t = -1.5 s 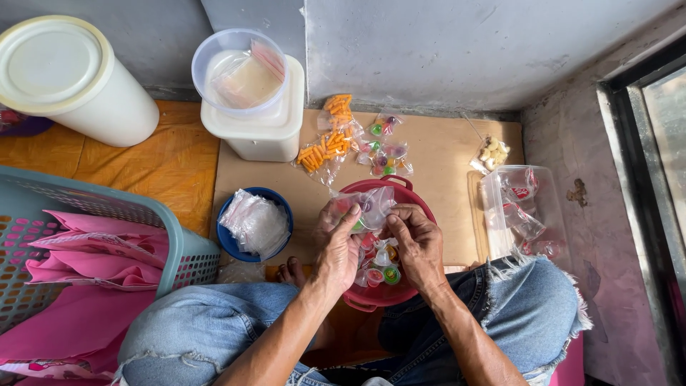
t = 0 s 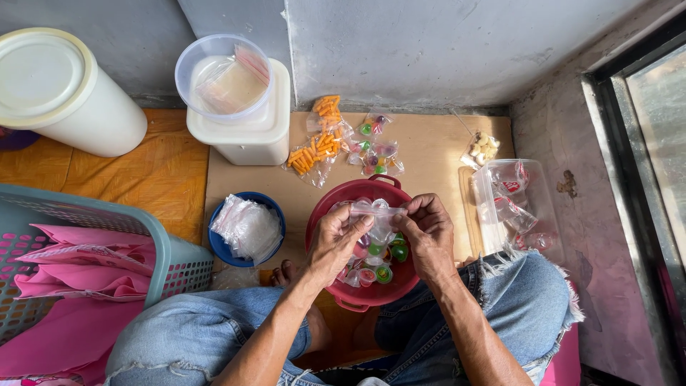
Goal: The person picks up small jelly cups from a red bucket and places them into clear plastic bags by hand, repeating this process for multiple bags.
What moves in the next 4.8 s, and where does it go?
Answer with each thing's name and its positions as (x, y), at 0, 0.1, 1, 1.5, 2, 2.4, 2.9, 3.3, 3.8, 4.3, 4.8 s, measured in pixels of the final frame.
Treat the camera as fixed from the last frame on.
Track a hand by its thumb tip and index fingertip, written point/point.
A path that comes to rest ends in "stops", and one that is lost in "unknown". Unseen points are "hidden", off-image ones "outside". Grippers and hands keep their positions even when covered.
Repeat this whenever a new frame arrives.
clear plastic bag of jelly cups: (374, 228) (374, 229) (374, 229) (376, 230) (373, 231) (373, 231) (372, 231) (373, 231) (371, 239) (384, 243) (374, 230)
left hand: (370, 217)/(374, 214) (372, 218)/(375, 214) (379, 224)/(375, 208) (376, 224)/(368, 210) (379, 227)/(368, 206) (374, 226)/(365, 204) (361, 222)/(351, 197) (357, 220)/(351, 205) (366, 230)/(363, 218) (366, 231)/(355, 219) (357, 219)/(341, 199)
right hand: (396, 217)/(408, 211) (396, 217)/(408, 210) (384, 228)/(397, 211) (396, 221)/(408, 208) (382, 225)/(392, 215) (382, 225)/(389, 219) (391, 220)/(397, 217) (393, 221)/(400, 212) (378, 236)/(383, 223) (416, 226)/(414, 218) (373, 249)/(371, 217)

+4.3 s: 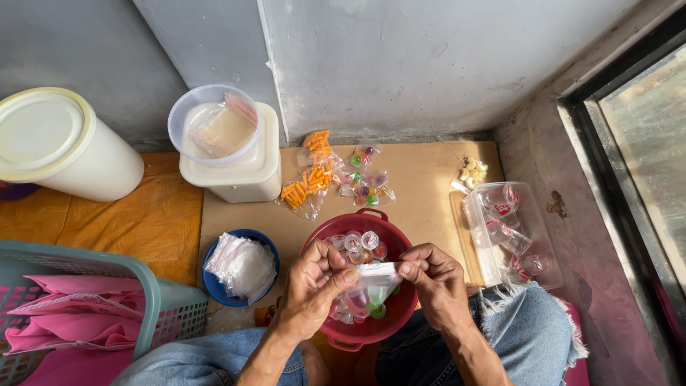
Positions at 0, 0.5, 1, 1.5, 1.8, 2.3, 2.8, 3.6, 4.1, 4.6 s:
clear plastic bag of jelly cups: (373, 287) (363, 276) (360, 300) (426, 182) (407, 212) (376, 190) stops
red bucket of jelly cups: (360, 279) (360, 279) (360, 279) (360, 279) (360, 279) (363, 283) (415, 238) (437, 266) stops
translucent round tub holding plastic bags: (215, 127) (215, 127) (215, 127) (215, 127) (215, 127) (215, 127) (215, 127) (215, 127) (216, 132) (275, 134)
left hand: (353, 279)/(342, 267) (345, 265)/(329, 245) (352, 267)/(345, 244) (339, 248)/(316, 230) (335, 255)/(317, 239) (314, 277)/(303, 279) (336, 233)/(327, 228) (322, 258)/(301, 249) (199, 152)/(201, 174) (256, 168)/(248, 154)
right hand: (403, 269)/(401, 261) (362, 296)/(358, 261) (359, 310)/(352, 289) (420, 188)/(424, 179) (403, 210)/(405, 207) (401, 273)/(404, 260) (476, 246)/(468, 229) (494, 272)/(493, 267) (603, 288)/(576, 285) (491, 305)/(530, 281)

